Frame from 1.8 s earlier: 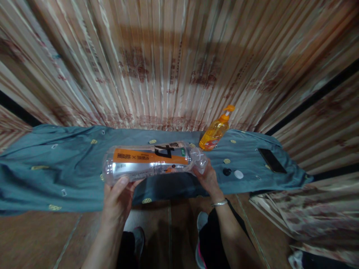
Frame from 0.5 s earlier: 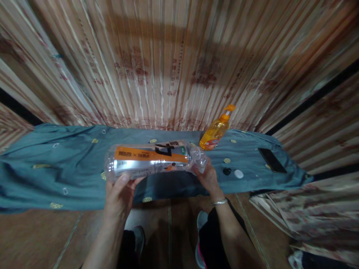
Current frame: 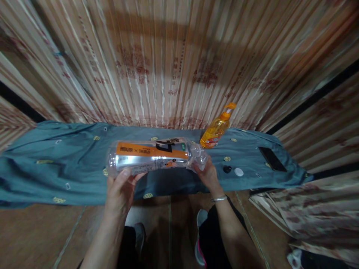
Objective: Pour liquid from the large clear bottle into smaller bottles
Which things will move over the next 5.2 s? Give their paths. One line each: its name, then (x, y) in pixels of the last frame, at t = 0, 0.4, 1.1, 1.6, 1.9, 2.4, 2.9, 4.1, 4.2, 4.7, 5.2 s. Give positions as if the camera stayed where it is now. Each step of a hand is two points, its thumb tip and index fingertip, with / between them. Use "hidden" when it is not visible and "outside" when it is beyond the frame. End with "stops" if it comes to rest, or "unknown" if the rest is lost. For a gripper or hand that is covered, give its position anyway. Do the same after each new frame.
left hand: (133, 166)/(128, 153) (132, 167)/(128, 154) (132, 164)/(129, 150) (133, 164)/(129, 154) (131, 164)/(129, 158) (130, 164)/(130, 160) (131, 165)/(130, 161) (134, 170)/(129, 158) (137, 171)/(129, 157) (140, 172)/(129, 154) (139, 171)/(127, 151)

